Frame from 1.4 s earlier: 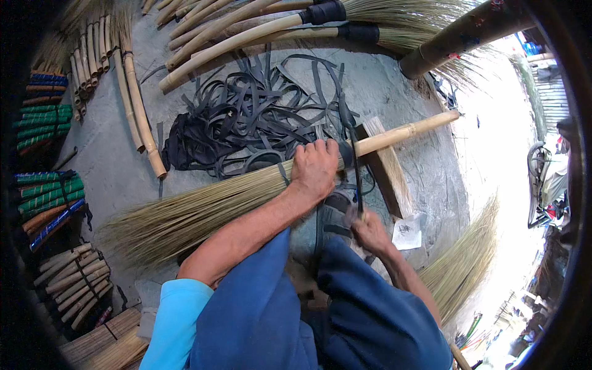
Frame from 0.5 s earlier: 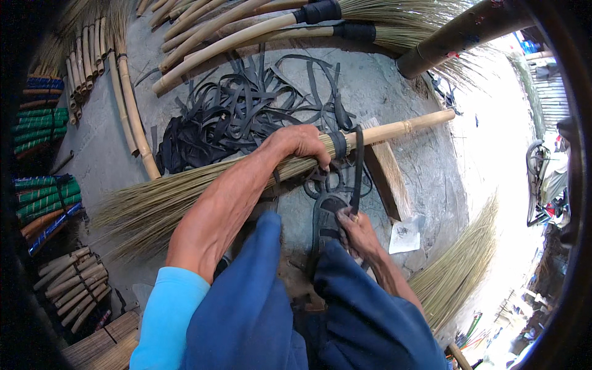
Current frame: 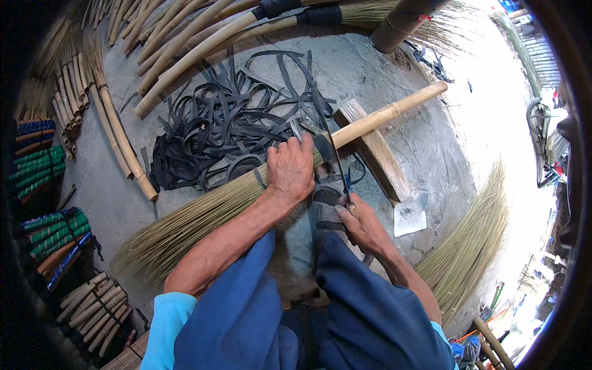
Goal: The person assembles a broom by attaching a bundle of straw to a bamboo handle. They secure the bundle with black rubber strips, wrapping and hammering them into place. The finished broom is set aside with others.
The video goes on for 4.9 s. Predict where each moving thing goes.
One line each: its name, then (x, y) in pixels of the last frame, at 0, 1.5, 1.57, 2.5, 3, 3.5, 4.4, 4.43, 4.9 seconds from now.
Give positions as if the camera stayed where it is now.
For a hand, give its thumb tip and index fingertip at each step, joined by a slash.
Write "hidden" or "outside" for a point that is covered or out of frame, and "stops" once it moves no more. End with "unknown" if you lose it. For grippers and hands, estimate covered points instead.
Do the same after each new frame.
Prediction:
long machete knife: (339, 166) (366, 194) (343, 180) (371, 181) (347, 184) (337, 179) (342, 176) (364, 184) (334, 177)
left hand: (306, 172)/(304, 140) (304, 168)/(307, 141) (304, 169)/(307, 141) (301, 162)/(297, 141) (316, 183)/(312, 166) (309, 174)/(296, 147) (304, 166)/(295, 148) (306, 166)/(295, 148) (316, 177)/(305, 158)
right hand: (339, 208)/(342, 198) (370, 206)/(373, 212) (362, 219)/(367, 219) (371, 206)/(374, 207) (370, 220)/(371, 217) (367, 223)/(372, 223) (353, 216)/(359, 217) (353, 217)/(359, 219) (363, 227)/(364, 222)

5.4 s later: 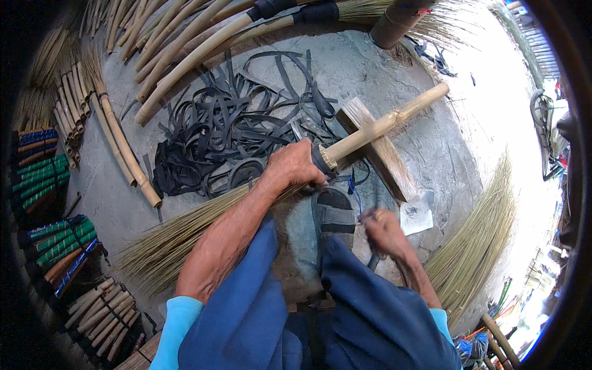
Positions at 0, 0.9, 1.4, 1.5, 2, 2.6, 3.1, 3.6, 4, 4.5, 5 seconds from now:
long machete knife: (356, 192) (396, 169) (335, 179) (336, 177) (352, 179) (351, 184) (340, 166) (360, 157) (395, 156) (340, 180) (338, 179)
right hand: (369, 229)/(369, 221) (387, 207)/(385, 208) (356, 240)/(360, 236) (364, 236)/(367, 231) (376, 219)/(378, 215) (339, 211)/(340, 205) (341, 223)/(345, 225) (349, 220)/(347, 214) (371, 208)/(372, 221) (365, 227)/(372, 222) (356, 229)/(356, 228)

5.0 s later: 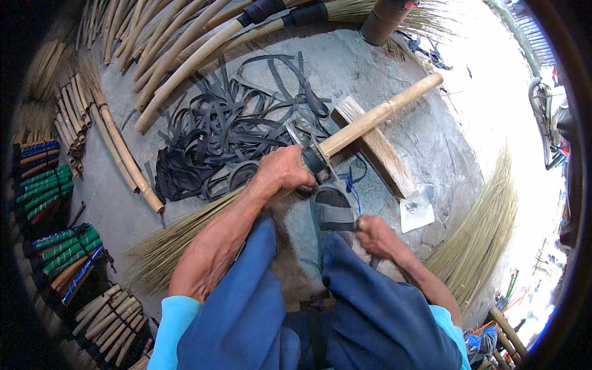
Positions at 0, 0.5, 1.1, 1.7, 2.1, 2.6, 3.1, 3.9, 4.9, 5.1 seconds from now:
long machete knife: (335, 178) (334, 176) (356, 144) (338, 178) (368, 171) (339, 174) (330, 185) (335, 191) (332, 183) (320, 181)
left hand: (310, 182)/(299, 158) (306, 177)/(297, 159) (307, 173)/(294, 150) (310, 183)/(299, 166) (311, 179)/(288, 155) (294, 178)/(280, 150) (299, 179)/(282, 157) (304, 184)/(294, 154) (297, 185)/(285, 155) (300, 182)/(285, 154)
right hand: (355, 226)/(355, 225) (337, 219)/(337, 215) (351, 211)/(353, 207) (342, 214)/(345, 213) (367, 204)/(374, 210) (363, 213)/(368, 214) (356, 225)/(361, 223) (356, 228)/(364, 231) (350, 232)/(354, 234) (349, 231)/(353, 229)

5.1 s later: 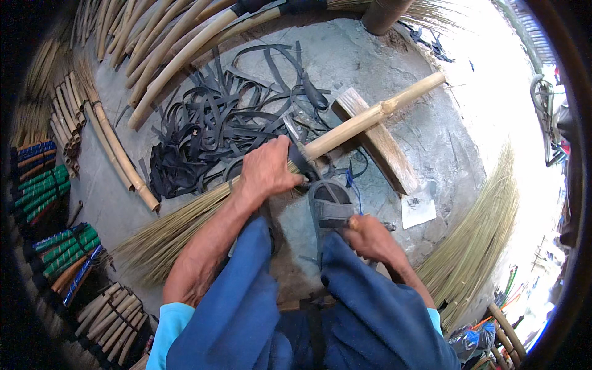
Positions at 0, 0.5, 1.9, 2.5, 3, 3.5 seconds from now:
straw broom with bamboo handle: (268, 171) (267, 173) (268, 169) (262, 157) (258, 154) (259, 160)
long machete knife: (319, 176) (360, 187) (330, 173) (333, 159) (314, 166) hidden
left hand: (298, 178)/(283, 148) (297, 179)/(280, 148) (303, 178)/(286, 145) (294, 162)/(279, 136) (292, 159)/(278, 135) (301, 161)/(278, 140)
right hand: (350, 229)/(353, 227) (358, 217)/(365, 222) (353, 219)/(359, 224) (335, 215)/(344, 221) (333, 212)/(338, 211) (422, 239)/(421, 243)

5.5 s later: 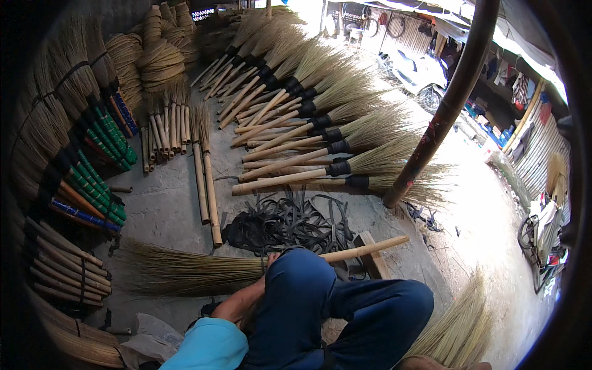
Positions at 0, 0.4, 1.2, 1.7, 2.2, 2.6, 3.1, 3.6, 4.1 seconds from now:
straw broom with bamboo handle: hidden hidden (273, 248) (259, 203) (296, 165) (320, 177) (338, 182) (332, 169) (338, 171)
small black rubber ring: (263, 266) (263, 266) (263, 266) (263, 266) (263, 266) (263, 266) (306, 205) (343, 151) (335, 199)

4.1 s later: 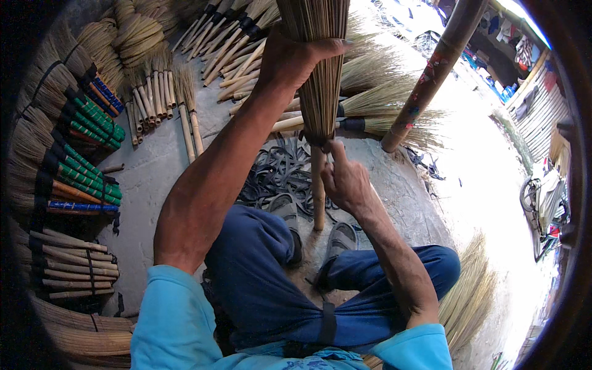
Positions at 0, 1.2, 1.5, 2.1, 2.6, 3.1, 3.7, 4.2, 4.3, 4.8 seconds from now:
straw broom with bamboo handle: (319, 106) (326, 109) (316, 101) (240, 69) (226, 81) (242, 52) (253, 69) (249, 84) (246, 76) (244, 90)
small black rubber ring: (321, 141) (320, 242) (329, 211) (323, 222) (317, 231) stops
left hand: (350, 48)/(336, 33) (338, 137)/(338, 117) (332, 129)/(325, 114) (233, 52)/(245, 58) (230, 70)/(232, 80) (219, 55)/(245, 65) (260, 59)/(272, 76) (272, 80)/(272, 93) (264, 73)/(273, 85) (267, 85)/(262, 94)
right hand: (326, 165)/(329, 149) (321, 252)/(318, 247) (322, 220)/(329, 205) (292, 257)/(290, 246) (284, 276)/(286, 260) (287, 321)/(273, 305) (316, 321)/(309, 301) (301, 305)/(304, 290) (314, 325)/(310, 305) (297, 296)/(302, 280)

